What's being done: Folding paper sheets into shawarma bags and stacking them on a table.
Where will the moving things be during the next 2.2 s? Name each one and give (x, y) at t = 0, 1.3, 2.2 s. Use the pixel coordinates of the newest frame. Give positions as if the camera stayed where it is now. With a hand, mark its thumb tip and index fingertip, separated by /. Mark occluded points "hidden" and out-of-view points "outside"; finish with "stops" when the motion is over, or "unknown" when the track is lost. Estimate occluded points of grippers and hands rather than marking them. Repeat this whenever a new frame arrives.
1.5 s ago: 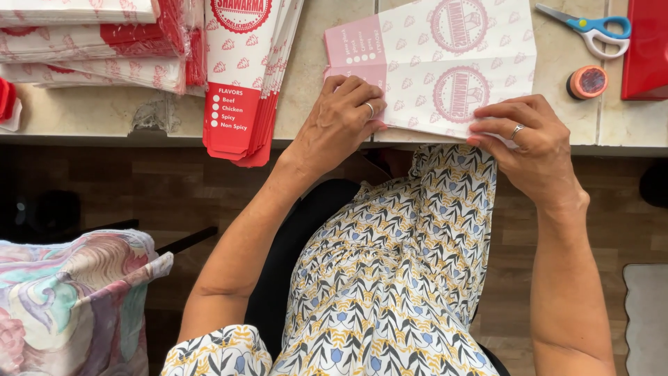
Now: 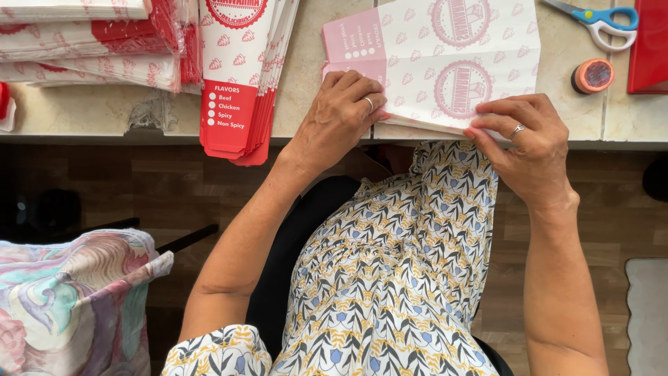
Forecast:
left hand: (391, 111)/(379, 106) (383, 94)/(375, 100) (342, 110)/(342, 89)
right hand: (467, 122)/(476, 123) (468, 111)/(478, 114) (388, 106)/(394, 111)

